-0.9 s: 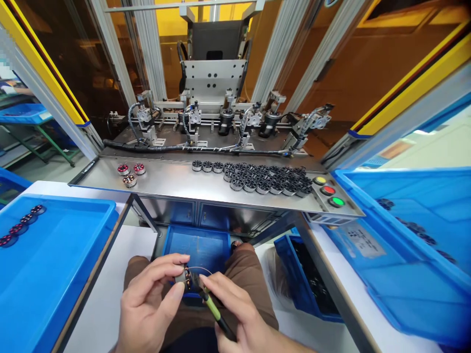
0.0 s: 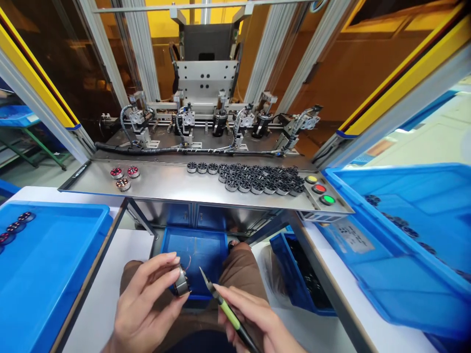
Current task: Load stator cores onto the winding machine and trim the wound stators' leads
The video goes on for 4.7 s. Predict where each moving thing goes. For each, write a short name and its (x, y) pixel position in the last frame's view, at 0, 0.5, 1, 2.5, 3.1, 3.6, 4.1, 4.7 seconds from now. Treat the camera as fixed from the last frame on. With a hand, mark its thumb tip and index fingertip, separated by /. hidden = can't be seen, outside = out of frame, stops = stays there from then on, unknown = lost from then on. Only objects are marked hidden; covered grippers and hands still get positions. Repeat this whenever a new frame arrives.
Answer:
copper-wound stator: (180, 281) (182, 279) (182, 281) (148, 267) outside outside hidden hidden
green-handled wire cutters: (227, 310) (219, 320) (215, 318) hidden (153, 182) (152, 183) (144, 179) (149, 176)
red-wound stator: (116, 173) (116, 173) (116, 173) (116, 173) (116, 173) (116, 173) (116, 173) (75, 175)
left hand: (175, 288)/(179, 273) (173, 286)/(179, 277) (172, 290)/(177, 280) (151, 276)/(145, 249) outside outside (95, 184)/(91, 173) (88, 176)/(68, 164)
right hand: (231, 344)/(210, 289) outside/(209, 298) outside/(204, 297) unknown

